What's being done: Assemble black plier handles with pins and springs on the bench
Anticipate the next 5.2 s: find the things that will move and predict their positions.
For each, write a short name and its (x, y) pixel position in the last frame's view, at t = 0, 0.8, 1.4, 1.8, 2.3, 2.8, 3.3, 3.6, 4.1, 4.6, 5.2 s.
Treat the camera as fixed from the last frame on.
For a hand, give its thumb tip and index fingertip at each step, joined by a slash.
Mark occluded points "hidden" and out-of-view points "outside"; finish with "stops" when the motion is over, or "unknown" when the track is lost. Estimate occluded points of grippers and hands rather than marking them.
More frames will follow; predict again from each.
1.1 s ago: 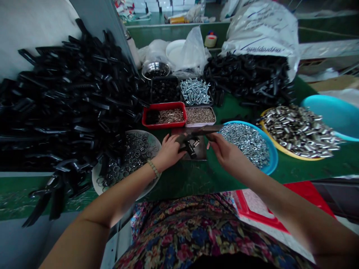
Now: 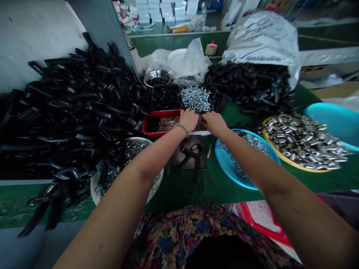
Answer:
wooden-handled hammer: (247, 149) (256, 160) stops
left hand: (196, 118)/(195, 120) (190, 121)/(191, 119) (192, 154)/(190, 151) (192, 156)/(189, 155) (191, 157)/(189, 156) (190, 158)/(188, 157) (188, 164)/(188, 161) stops
right hand: (202, 121)/(203, 121) (199, 143)/(197, 144) (200, 147)/(198, 148) (200, 146)/(198, 147) (197, 148)/(197, 149) (197, 147)/(194, 146) (196, 144)/(195, 145) (196, 148)/(195, 148) (195, 147)/(193, 146) (195, 144)/(193, 144) (213, 143)/(210, 134)

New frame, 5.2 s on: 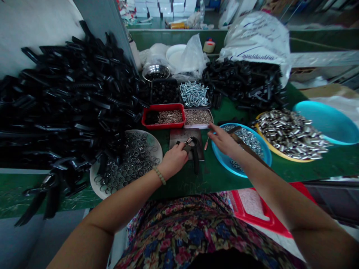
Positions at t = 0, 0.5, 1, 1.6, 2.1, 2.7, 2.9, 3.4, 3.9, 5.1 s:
wooden-handled hammer: (248, 149) (221, 139) (205, 141) (204, 150) (230, 142) (227, 144) (230, 146) (229, 147) (228, 148) (244, 146)
left hand: (188, 156)/(187, 153) (188, 155)/(187, 153) (187, 155)/(185, 156) (188, 112)/(186, 113) (197, 114)/(196, 115) (199, 109)/(197, 111) (196, 126)/(197, 125) (194, 145)/(189, 146) (190, 150)/(188, 151) (155, 117)/(156, 119)
right hand: (211, 135)/(208, 127) (226, 148)/(223, 136) (214, 148)/(210, 136) (212, 161)/(208, 148) (229, 152)/(228, 140) (224, 154)/(222, 144) (227, 156)/(224, 146) (225, 157)/(222, 148) (224, 157)/(221, 149) (248, 152)/(249, 143)

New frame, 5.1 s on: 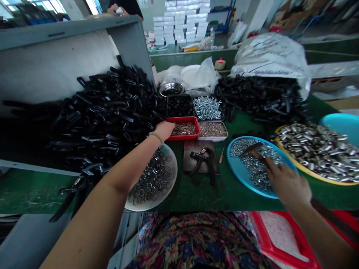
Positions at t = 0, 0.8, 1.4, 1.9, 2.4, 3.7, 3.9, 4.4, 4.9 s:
black plier handle assembly: (204, 159) (213, 156) (215, 157) (90, 183) (74, 193) hidden hidden hidden hidden
wooden-handled hammer: (264, 161) (278, 174) stops
silver screw: hidden hidden hidden hidden hidden (213, 138) (219, 137) (204, 141) (206, 160)
small black plastic cap: hidden hidden hidden hidden hidden hidden hidden (197, 139) (199, 167)
left hand: (171, 129)/(171, 130) (200, 151)/(199, 148) (195, 165)/(192, 160) (91, 183)/(94, 182) (64, 200)/(63, 205) (180, 109)/(182, 109) (183, 108)/(186, 108) (198, 141)/(198, 136) (201, 166)/(200, 160)
right hand: (268, 167)/(270, 157) (227, 159)/(225, 171) (225, 169)/(220, 159) unknown

